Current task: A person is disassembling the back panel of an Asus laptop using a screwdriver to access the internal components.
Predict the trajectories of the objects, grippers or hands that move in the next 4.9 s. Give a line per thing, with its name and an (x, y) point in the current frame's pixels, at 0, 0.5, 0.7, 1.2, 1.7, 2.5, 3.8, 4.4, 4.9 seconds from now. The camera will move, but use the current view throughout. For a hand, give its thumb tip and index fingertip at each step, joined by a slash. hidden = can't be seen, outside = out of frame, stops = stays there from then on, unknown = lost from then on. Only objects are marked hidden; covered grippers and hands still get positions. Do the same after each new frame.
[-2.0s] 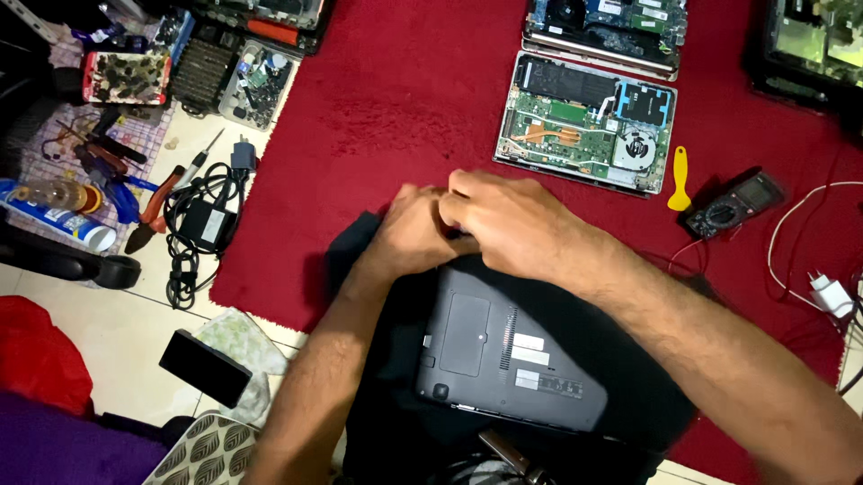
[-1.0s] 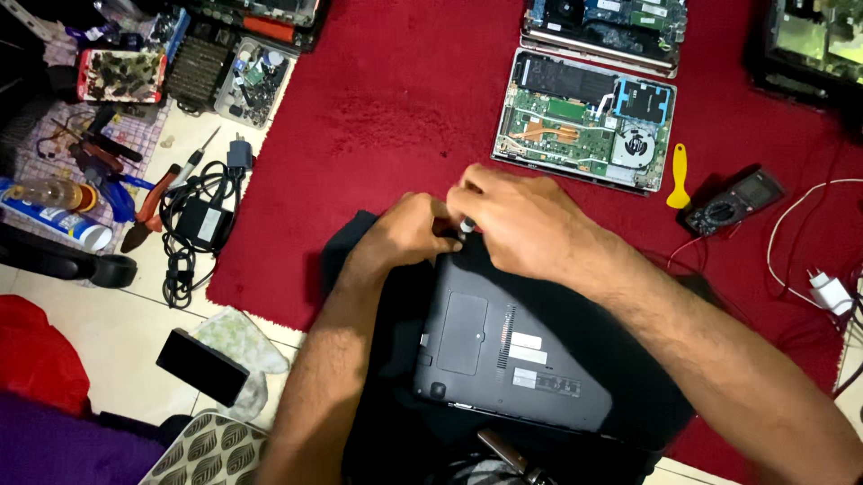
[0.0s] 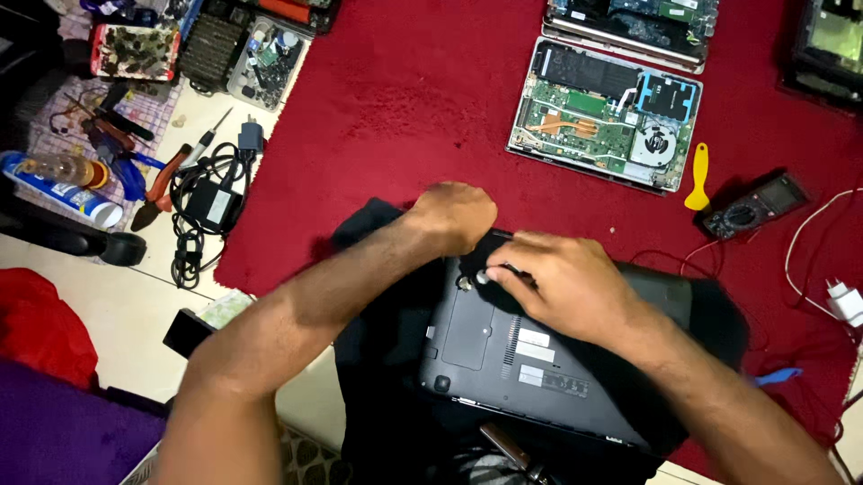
left hand: (472, 231)/(471, 223) (492, 182)/(481, 181) (486, 150)/(477, 153) (451, 120)/(460, 122) (456, 134)/(452, 128) (482, 136)/(491, 144) (467, 289)/(454, 277) (465, 282)/(452, 283) (459, 300)/(447, 288)
right hand: (491, 269)/(493, 270) (490, 277)/(498, 277) (490, 283)/(497, 286) (493, 288)/(483, 298) (490, 290)/(474, 291) (494, 277)/(466, 275) (468, 323)/(443, 273) (461, 311)/(446, 276) (464, 311)/(466, 293)

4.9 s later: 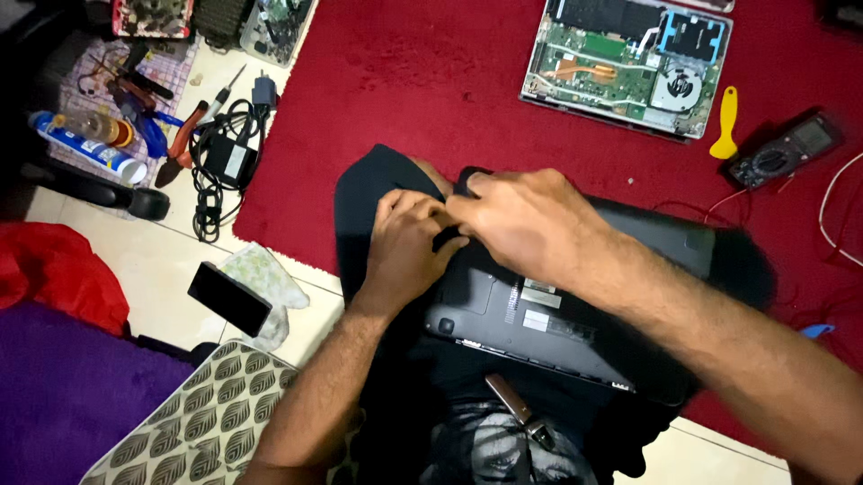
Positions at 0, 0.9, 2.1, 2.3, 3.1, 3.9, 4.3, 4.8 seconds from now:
left hand: (464, 239)/(452, 228) (448, 248)/(461, 246) (494, 308)/(479, 295) (499, 289)/(473, 295) (483, 289)/(473, 294) (494, 289)/(486, 272) (483, 291)/(471, 278) (487, 287)/(487, 277)
right hand: (465, 238)/(467, 220) (522, 269)/(527, 261) (488, 288)/(495, 296) (516, 283)/(518, 299) (496, 285)/(487, 294) (518, 278)/(494, 281) (528, 289)/(493, 274) (534, 272)/(536, 277)

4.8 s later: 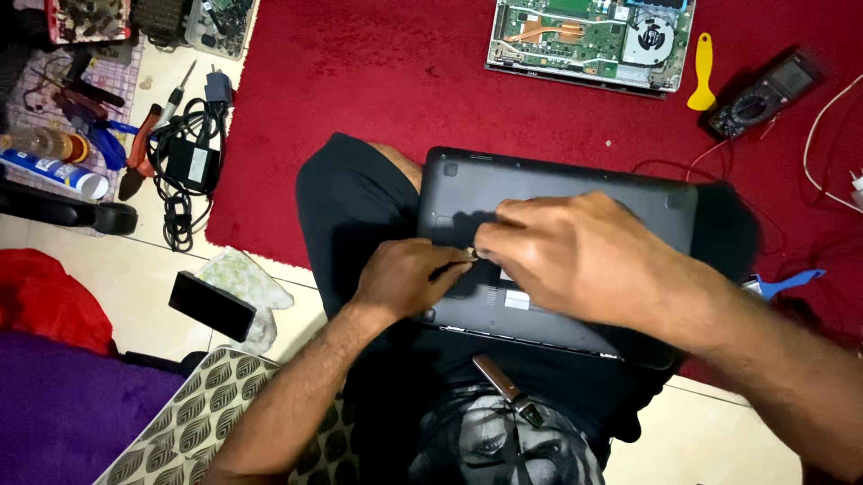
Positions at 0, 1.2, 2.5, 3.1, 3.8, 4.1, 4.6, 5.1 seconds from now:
black and silver screwdriver: (481, 252) (547, 214) (579, 198) (581, 191) (582, 200) (584, 195) (473, 265) (411, 315)
small dark gray rectangular RAM cover: (454, 245) (454, 245) (472, 245) (441, 192) (414, 35) (409, 53) (407, 50) (404, 47)
left hand: (465, 268)/(466, 258) (424, 65)/(416, 64) (491, 269)/(475, 259) (463, 170)/(436, 193) (394, 31)/(403, 37) (384, 52)/(394, 52) (449, 45)/(433, 26) (450, 208)/(456, 184)
right hand: (503, 250)/(506, 255) (560, 212)/(559, 203) (616, 193)/(609, 191) (618, 192)/(614, 189) (620, 200)/(615, 196) (621, 196)/(616, 192) (488, 272)/(480, 262) (421, 320)/(431, 319)

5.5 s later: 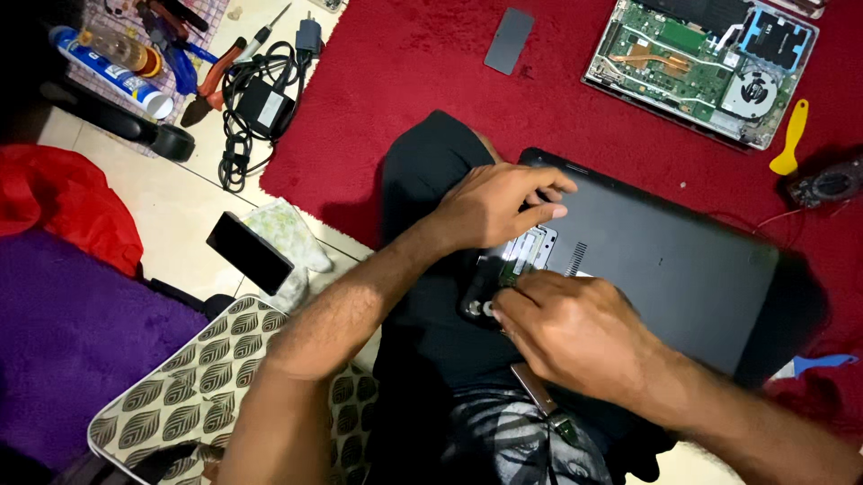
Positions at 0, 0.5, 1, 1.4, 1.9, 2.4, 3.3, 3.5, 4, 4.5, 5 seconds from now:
black and silver screwdriver: (492, 310) (487, 314) (483, 317) hidden hidden hidden hidden hidden hidden (579, 333) (589, 340)
left hand: (564, 212)/(574, 191) (561, 209)/(571, 189) (559, 208)/(565, 196) (450, 329)/(488, 309) (453, 336)/(464, 309) (460, 326)/(474, 301) (442, 325)/(458, 307) (442, 321)/(460, 306) (453, 319)/(460, 312) (459, 312)/(460, 314) (465, 305)/(458, 307)
right hand: (501, 312)/(521, 321) (472, 360)/(474, 364) (465, 355)/(464, 355) (478, 336)/(462, 331) (457, 343)/(456, 342) (471, 343)/(462, 339) (473, 346)/(461, 348) (469, 347)/(460, 343) (502, 344)/(479, 344) (586, 333)/(594, 327) (597, 347)/(606, 337)

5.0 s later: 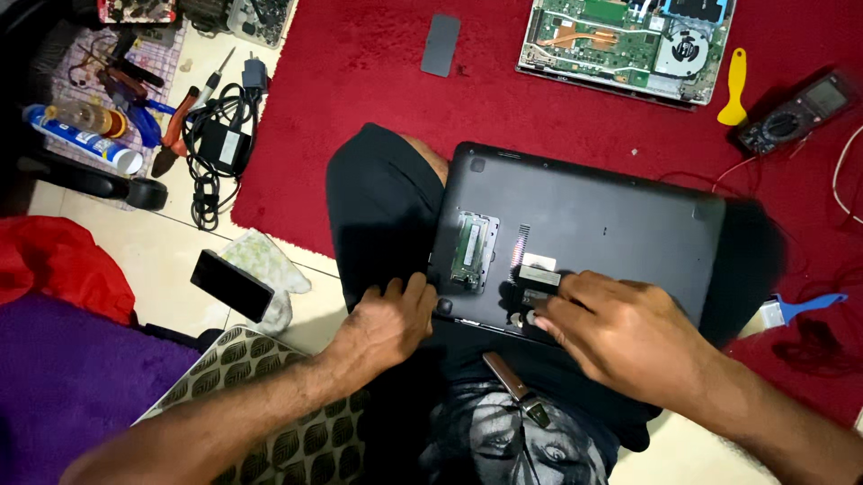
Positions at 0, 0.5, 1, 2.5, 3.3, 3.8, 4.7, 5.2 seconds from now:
left hand: (427, 304)/(420, 307) (429, 319)/(415, 325) (413, 321)/(426, 312) (417, 310)/(419, 315) (418, 318)/(422, 312) (421, 309)/(422, 312) (421, 313)/(419, 317) (426, 313)/(417, 318)
right hand: (541, 323)/(549, 312) (547, 341)/(541, 330) (506, 368)/(525, 361) (507, 365)/(519, 370) (518, 371)/(512, 357) (507, 380)/(495, 375) (515, 383)/(495, 368) (518, 371)/(505, 367)

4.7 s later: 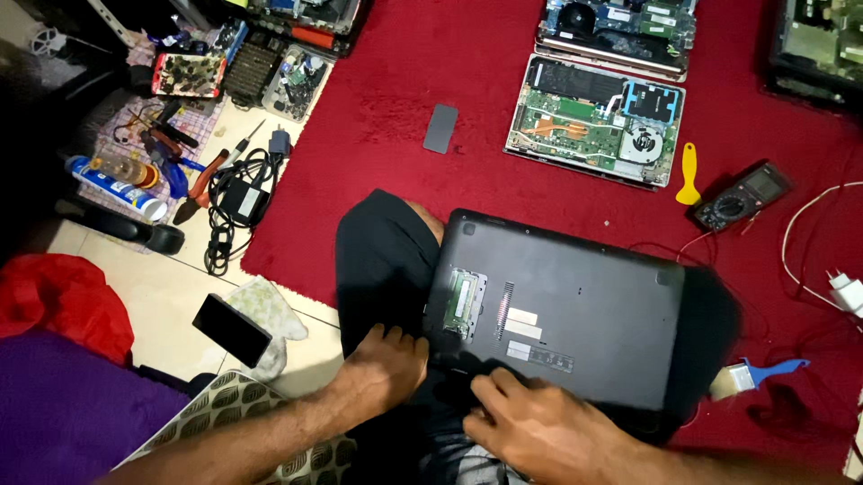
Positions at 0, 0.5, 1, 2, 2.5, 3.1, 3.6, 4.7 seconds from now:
left hand: (415, 359)/(412, 362) (419, 359)/(410, 364) (450, 360)/(449, 365) (471, 346)/(477, 362) (490, 398)/(480, 399) (495, 391)/(488, 392) (501, 387)/(499, 379) (487, 384)/(494, 377)
right hand: (499, 425)/(481, 410) (502, 413)/(490, 408) (512, 393)/(514, 395) (494, 410)/(488, 403) (497, 417)/(496, 394) (498, 403)/(490, 399) (505, 402)/(489, 394) (525, 408)/(499, 397)

